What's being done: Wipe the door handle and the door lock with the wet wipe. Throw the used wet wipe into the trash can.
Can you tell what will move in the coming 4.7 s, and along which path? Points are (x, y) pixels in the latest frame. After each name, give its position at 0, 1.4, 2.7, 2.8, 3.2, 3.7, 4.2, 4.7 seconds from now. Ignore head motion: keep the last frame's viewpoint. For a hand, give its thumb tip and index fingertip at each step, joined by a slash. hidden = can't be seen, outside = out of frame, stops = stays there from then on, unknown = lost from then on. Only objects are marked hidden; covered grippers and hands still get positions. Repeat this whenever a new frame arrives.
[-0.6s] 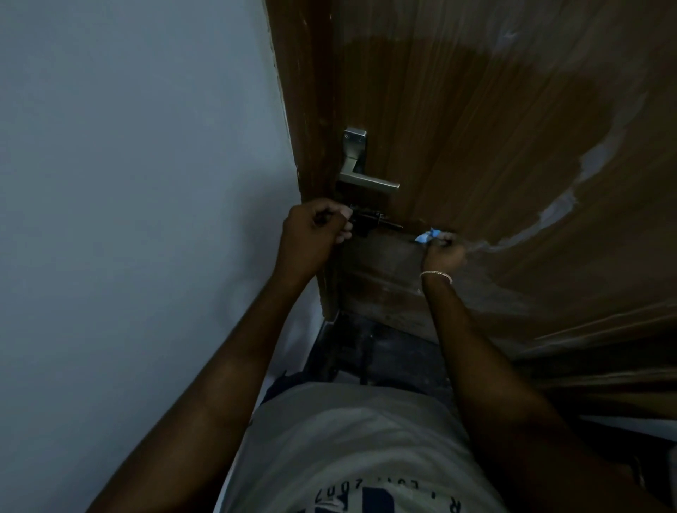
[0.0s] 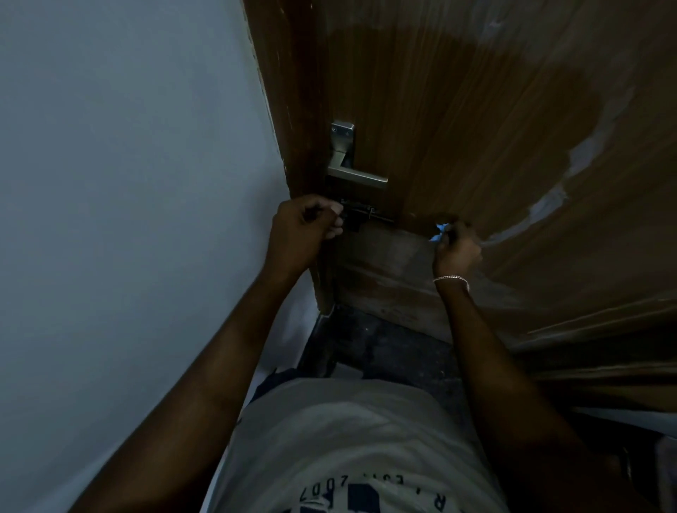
blue wet wipe: (440, 233) (468, 241) (396, 265) (376, 282) (283, 377) outside outside outside
left hand: (332, 207)/(338, 207) (361, 192)/(365, 196) (401, 279)/(388, 257) (387, 296)/(371, 269) (277, 397)/(270, 379) outside outside outside
right hand: (450, 234)/(447, 231) (476, 241)/(476, 239) (405, 269)/(407, 262) (387, 283)/(386, 263) (310, 365)/(302, 362) outside outside outside

